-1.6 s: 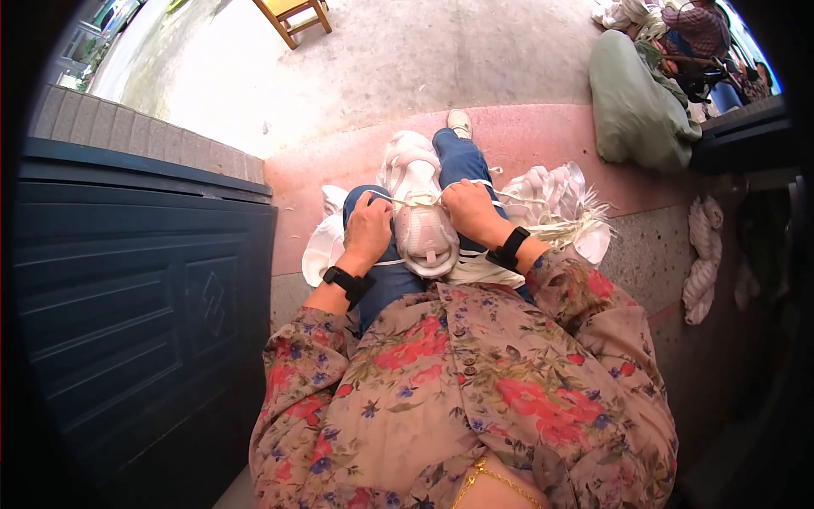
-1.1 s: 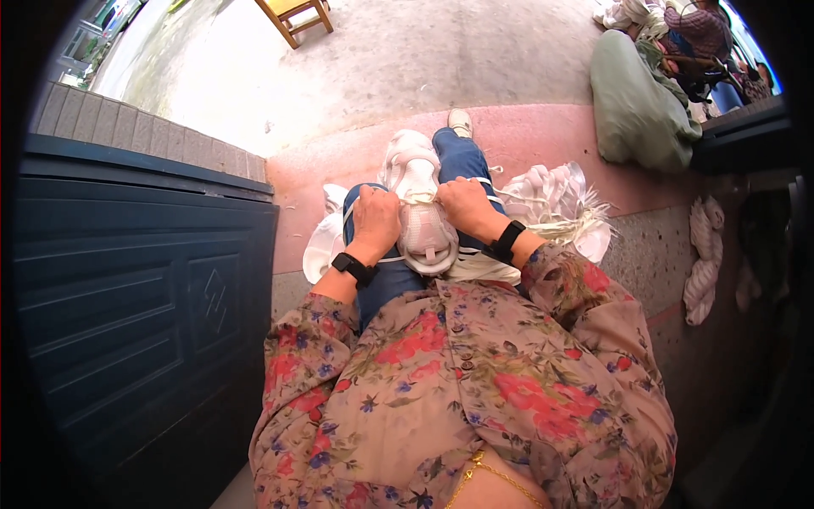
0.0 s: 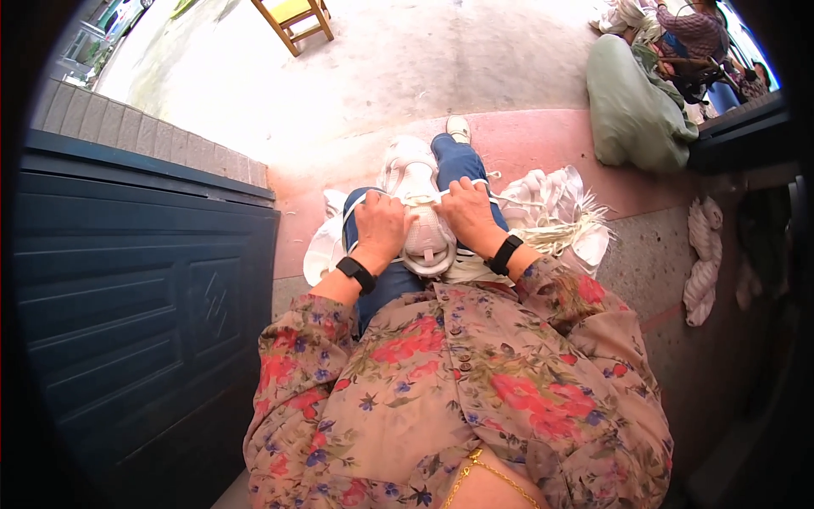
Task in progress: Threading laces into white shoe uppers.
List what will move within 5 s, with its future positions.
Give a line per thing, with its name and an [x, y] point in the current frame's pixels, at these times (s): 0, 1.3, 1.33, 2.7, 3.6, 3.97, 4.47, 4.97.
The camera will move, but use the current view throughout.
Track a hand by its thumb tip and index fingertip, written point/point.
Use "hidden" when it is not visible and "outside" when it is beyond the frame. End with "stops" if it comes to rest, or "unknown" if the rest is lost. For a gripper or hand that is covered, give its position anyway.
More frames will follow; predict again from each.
flat white shoelace: [421, 200] [421, 205] [421, 205] [446, 197] [408, 204] [436, 211] [449, 193] [464, 171]
left hand: [409, 217]/[398, 212] [399, 222]/[402, 215] [400, 222]/[402, 216] [421, 191]/[415, 187] [395, 200]/[395, 195] [411, 202]/[405, 198] [396, 202]/[400, 194] [451, 210]/[455, 203]
right hand: [438, 210]/[447, 205] [447, 208]/[445, 207] [448, 208]/[447, 208] [704, 50]/[693, 63] [422, 221]/[425, 221] [471, 220]/[477, 232] unknown

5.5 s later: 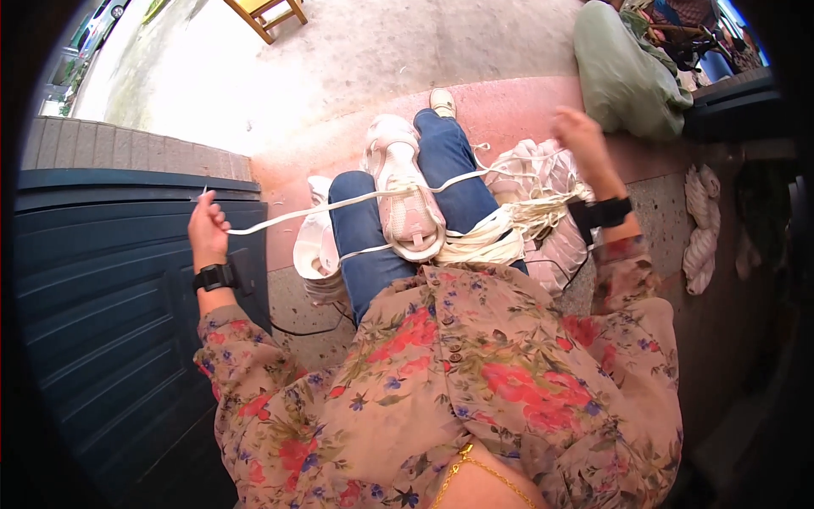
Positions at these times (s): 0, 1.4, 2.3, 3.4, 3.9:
flat white shoelace: [404, 190] [409, 185] [405, 187] [440, 184] [423, 188]
left hand: [207, 196]/[214, 196] [387, 206]/[388, 204] [384, 203]/[383, 200] [414, 183]/[409, 175] [393, 207]/[393, 204]
right hand: [562, 120]/[555, 119] [427, 197]/[442, 196] [435, 200]/[430, 192] unknown

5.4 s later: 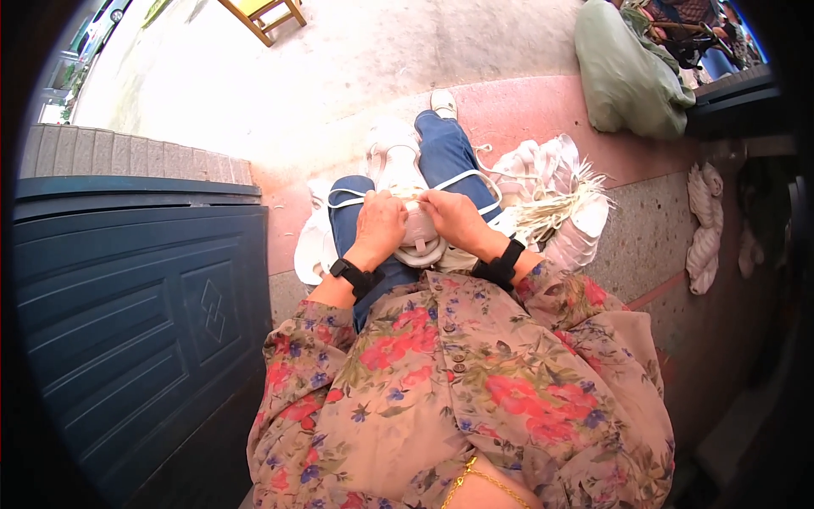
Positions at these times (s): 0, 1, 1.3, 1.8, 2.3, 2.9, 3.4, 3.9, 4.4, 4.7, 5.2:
flat white shoelace: [411, 195] [411, 196] [419, 192] [431, 192] [417, 191] [404, 200] [402, 197] [411, 200] [413, 200] [420, 198] [425, 201]
left hand: [403, 214]/[400, 214] [408, 205]/[396, 185] [413, 195]/[409, 175] [438, 173]/[431, 182] [425, 150]/[423, 159] [393, 221]/[390, 213] [378, 213]/[374, 208] [296, 222]/[292, 221] [396, 189]/[399, 182] [393, 192]/[397, 186] [381, 227]/[374, 227]
right hand: [426, 205]/[424, 201] [424, 207]/[421, 201] [429, 182]/[427, 180] [435, 205]/[433, 204] [423, 200]/[423, 201] [411, 206]/[418, 200] [415, 195]/[424, 204] [492, 166]/[480, 165] [539, 162]/[535, 154] [652, 168]/[648, 161] [663, 147]/[658, 139]

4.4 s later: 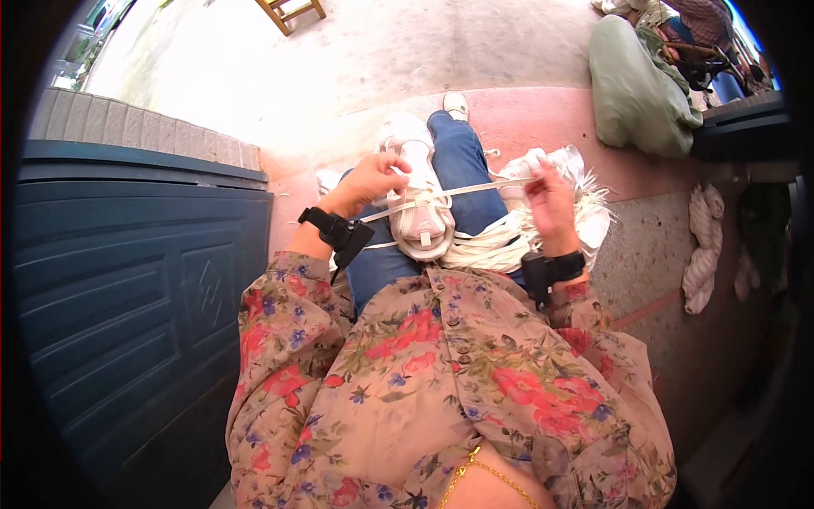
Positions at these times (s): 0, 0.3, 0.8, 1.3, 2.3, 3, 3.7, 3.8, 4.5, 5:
left hand: [407, 183]/[410, 178] [403, 187]/[407, 181] [389, 221]/[381, 220] [319, 203]/[319, 203] [395, 198]/[384, 212] [345, 166]/[352, 193] [380, 222]/[389, 209] [381, 222]/[388, 211] [413, 200]/[408, 194] [407, 199]/[404, 198]
right hand: [548, 169]/[544, 161] [656, 183]/[653, 177] [668, 164]/[664, 155] [587, 152]/[595, 145] [467, 192]/[466, 188] [496, 135]/[496, 156] [472, 208]/[459, 200] [475, 205]/[468, 199] [457, 203]/[457, 199] [460, 198]/[461, 200]

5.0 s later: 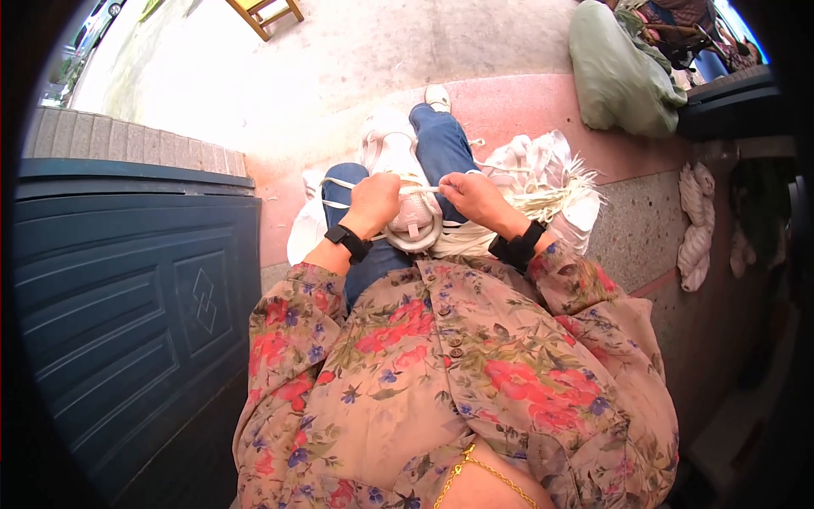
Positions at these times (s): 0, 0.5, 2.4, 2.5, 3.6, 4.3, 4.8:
flat white shoelace: [415, 190] [408, 188] [406, 188] [406, 188] [408, 182] [406, 185] [401, 181]
left hand: [392, 192]/[389, 192] [385, 179]/[385, 174] [376, 210]/[378, 210] [377, 209]/[377, 208] [389, 198]/[389, 196] [385, 206]/[377, 203] [382, 198]/[378, 191]
right hand: [444, 187]/[446, 189] [443, 200]/[452, 205] [456, 207]/[451, 206] [450, 211]/[445, 211] [435, 197]/[433, 197] [440, 193]/[435, 188] [434, 194]/[432, 193]

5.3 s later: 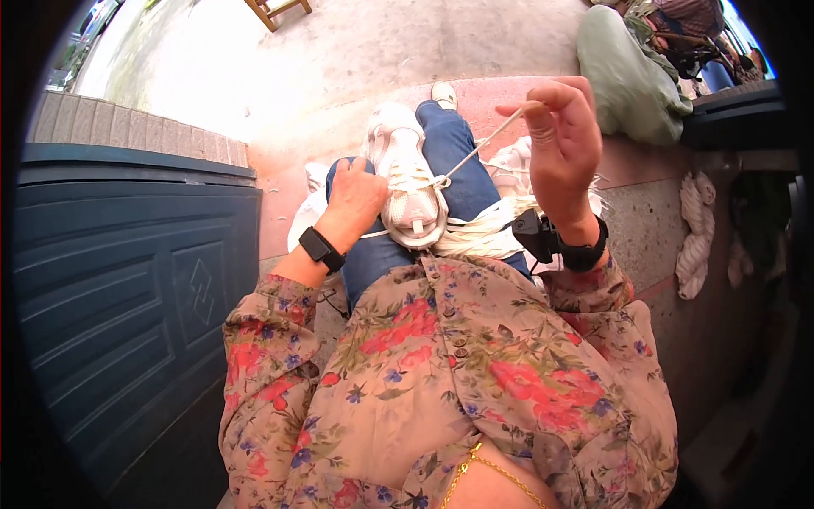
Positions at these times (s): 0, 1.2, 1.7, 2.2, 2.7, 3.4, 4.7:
flat white shoelace: [429, 182] [410, 180] [409, 185] [444, 158] [413, 182] [410, 185] [407, 186]
left hand: [373, 194]/[375, 194] [389, 194]/[381, 197] [364, 185]/[362, 179] [436, 202]/[445, 190] [295, 156]/[307, 165] [375, 209]/[377, 212] [393, 216]/[377, 217]
right hand: [526, 102]/[524, 100] [400, 203]/[401, 199] [477, 177]/[478, 185] [587, 116]/[559, 105] [516, 125]/[509, 125] [456, 198]/[459, 202] [434, 204]/[435, 198]

